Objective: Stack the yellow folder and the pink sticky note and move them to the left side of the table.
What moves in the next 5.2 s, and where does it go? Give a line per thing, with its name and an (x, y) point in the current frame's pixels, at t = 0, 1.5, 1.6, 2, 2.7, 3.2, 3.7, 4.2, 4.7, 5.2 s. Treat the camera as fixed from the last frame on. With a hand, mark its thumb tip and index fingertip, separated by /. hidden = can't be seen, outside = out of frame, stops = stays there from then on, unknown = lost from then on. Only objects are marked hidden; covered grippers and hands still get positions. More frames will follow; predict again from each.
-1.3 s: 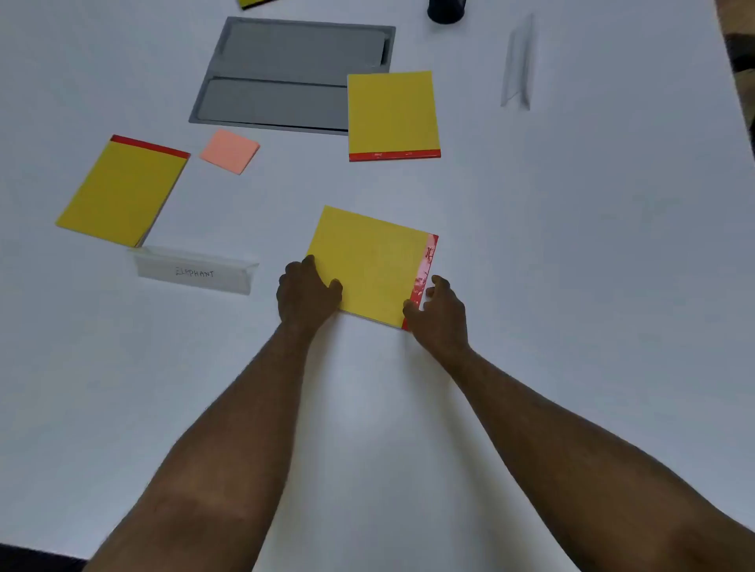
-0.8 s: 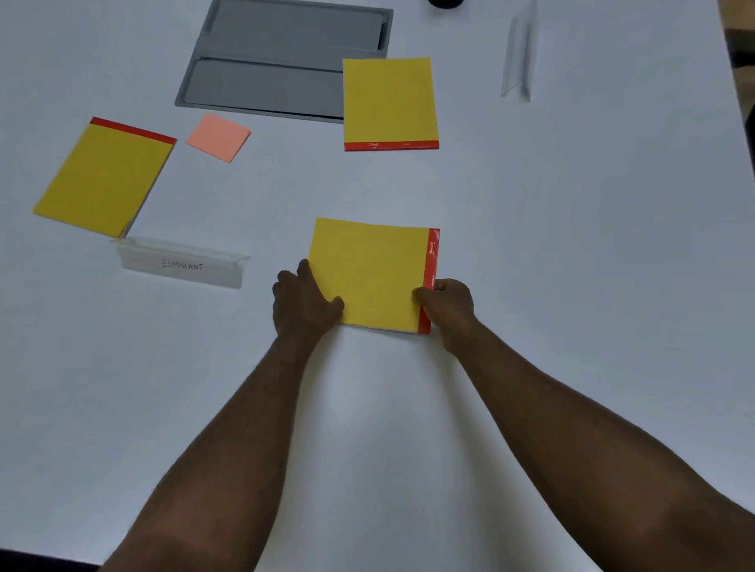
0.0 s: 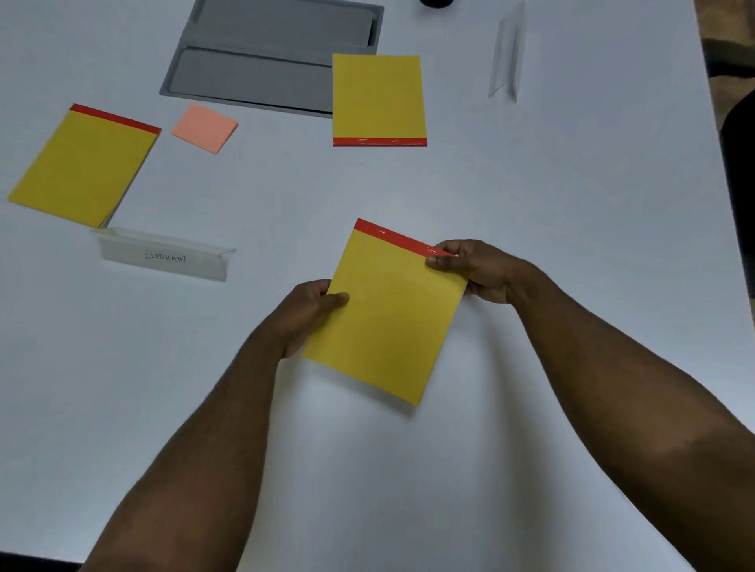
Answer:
yellow notepad with red binding: (387, 309) (355, 250) (355, 252) (352, 314) outside hidden hidden outside outside outside
yellow notepad with red binding: (379, 100) hidden (374, 94) (427, 162) outside hidden hidden outside outside outside
left hand: (345, 293)/(352, 291) (315, 250)/(320, 257) (314, 253)/(320, 259) (306, 320)/(312, 316) outside unknown

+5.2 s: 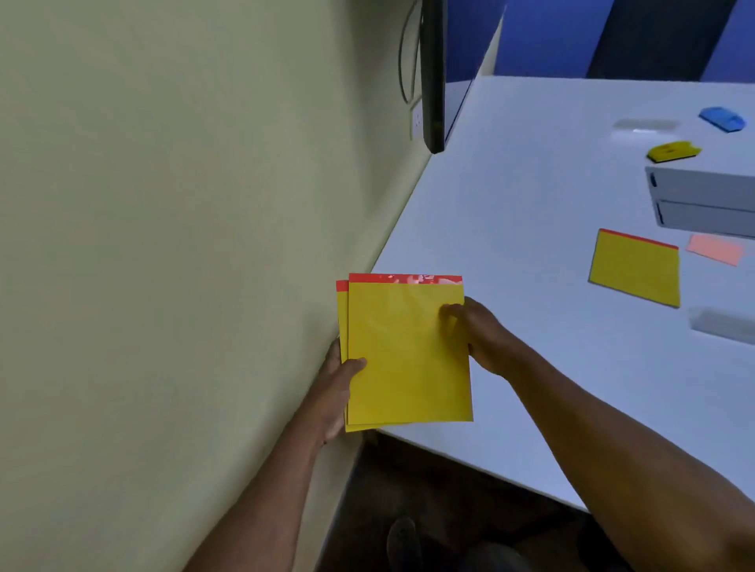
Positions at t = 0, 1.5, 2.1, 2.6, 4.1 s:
yellow notepad with red binding: (408, 349) (408, 310) (402, 317) (394, 302) (394, 302)
left hand: (364, 361)/(362, 334) (386, 309)/(368, 283) (381, 310)/(364, 290) (395, 303)/(378, 282) (594, 259)/(582, 240)
right hand: (445, 309)/(435, 303) (423, 306)/(436, 308) (416, 314)/(439, 311) (431, 324)/(449, 315) (647, 265)/(668, 265)

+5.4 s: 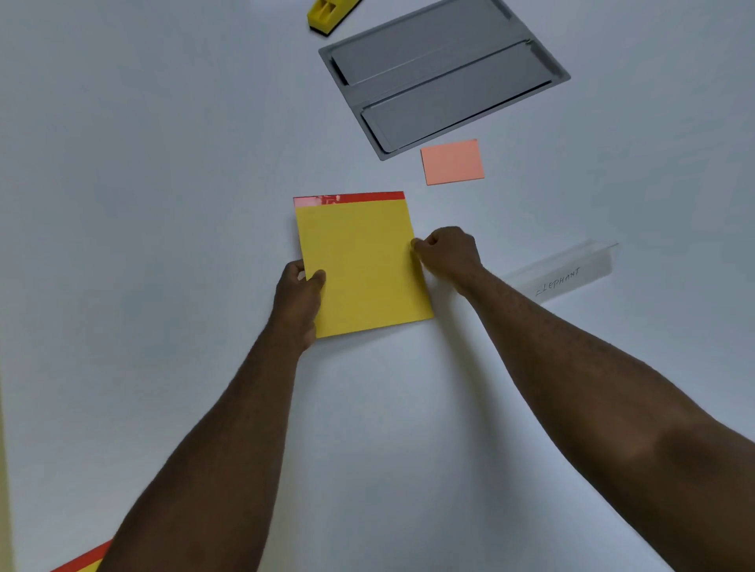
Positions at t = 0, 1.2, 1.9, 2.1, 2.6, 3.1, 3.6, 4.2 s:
yellow notepad with red binding: (362, 263) (359, 282) (273, 461) (225, 549) outside outside outside outside
pink sticky note pad: (452, 162) (447, 192) (293, 455) (248, 516) outside outside outside outside
left hand: (321, 273)/(319, 263) (315, 302)/(315, 291) (222, 472)/(219, 451) (185, 539)/(181, 510) outside outside outside outside
right hand: (419, 237)/(428, 253) (449, 202)/(470, 175) (322, 406)/(331, 398) (300, 441)/(306, 436) outside/(199, 533) outside outside/(177, 562) outside

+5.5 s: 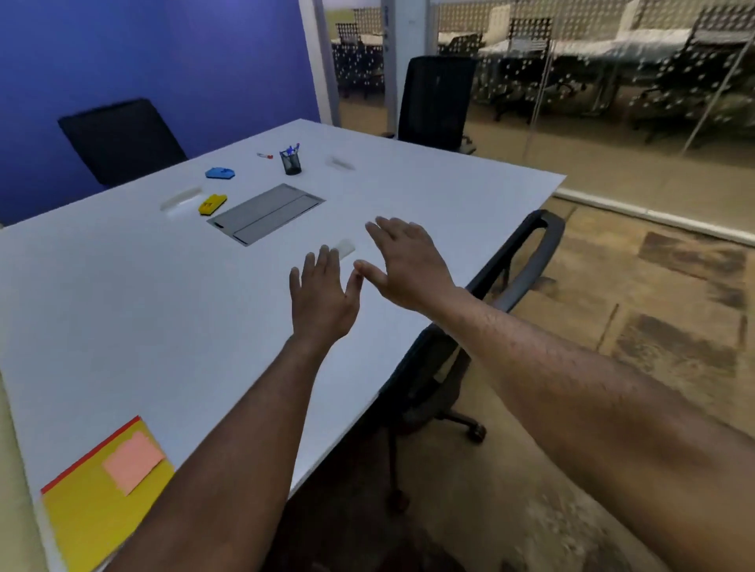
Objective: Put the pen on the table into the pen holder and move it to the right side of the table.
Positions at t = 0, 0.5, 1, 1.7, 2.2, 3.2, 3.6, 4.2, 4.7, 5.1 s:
left hand: (359, 269)/(333, 251) (648, 209)/(606, 177) outside/(726, 170) (713, 147)/(686, 139) (682, 111)/(659, 107) (590, 78)/(575, 79) (545, 66)/(531, 69) (476, 60)/(465, 63) (424, 60)/(414, 64) (384, 62)/(375, 67)
right hand: (361, 260)/(376, 222) (669, 212)/(695, 183) outside (740, 150)/outside (704, 114)/(710, 109) (603, 74)/(602, 72) (556, 64)/(553, 62) (485, 53)/(480, 54) (427, 55)/(421, 55) (387, 58)/(378, 61)

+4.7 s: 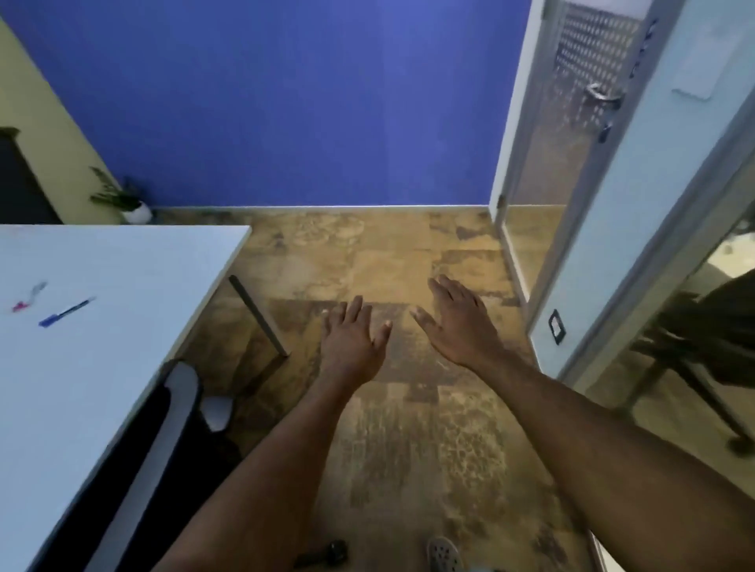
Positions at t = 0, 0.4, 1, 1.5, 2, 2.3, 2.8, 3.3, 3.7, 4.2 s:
left hand: (382, 313)/(360, 297) (309, 233)/(290, 231) (262, 174)/(248, 176) (237, 147)/(222, 152) (171, 153)/(155, 162) (134, 157)/(118, 167) (81, 179)/(67, 193) (59, 211)/(51, 226) (49, 257)/(40, 272) (62, 290)/(61, 304)
right hand: (411, 301)/(427, 272) (332, 223)/(340, 211) (281, 161)/(285, 157) (251, 134)/(247, 133) (181, 133)/(170, 138) (136, 142)/(123, 146) (68, 162)/(45, 172) (35, 195)/(11, 211) (19, 235)/(4, 252) (26, 273)/(12, 285)

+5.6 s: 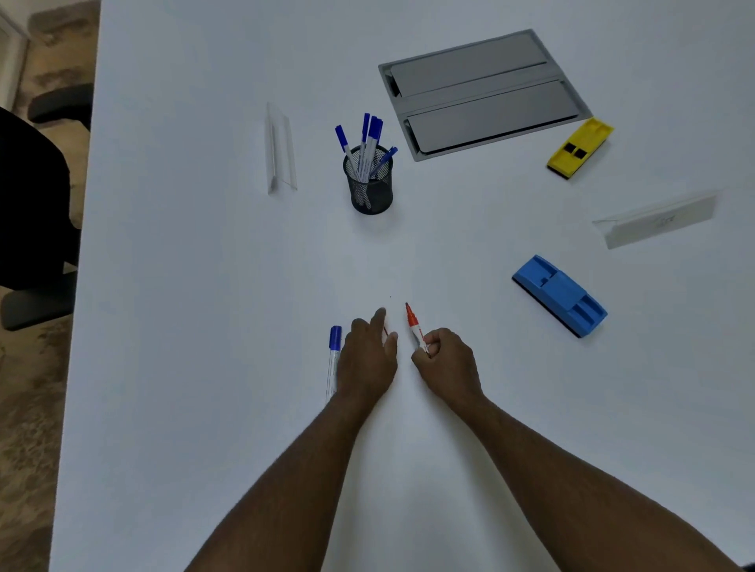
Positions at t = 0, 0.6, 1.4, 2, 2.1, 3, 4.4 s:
red and white marker: (418, 333) (416, 342) (392, 329) (383, 306) (390, 258) (353, 158) (353, 158)
small red marker cap: (386, 330) (374, 317) (375, 314) (375, 288) (386, 240) (347, 145) (347, 145)
white marker with blue cap: (333, 360) (333, 360) (333, 360) (325, 346) (330, 319) (340, 242) (383, 164)
left hand: (393, 331)/(378, 312) (374, 318)/(373, 314) (362, 303)/(362, 305) (338, 356)/(327, 353) (343, 340)/(334, 338) (359, 262)/(349, 259) (369, 218)/(353, 175)
right hand: (419, 351)/(426, 346) (423, 354)/(421, 343) (393, 332)/(397, 333) (385, 311)/(391, 308) (389, 271)/(396, 267) (359, 179)/(370, 199) (377, 189)/(400, 155)

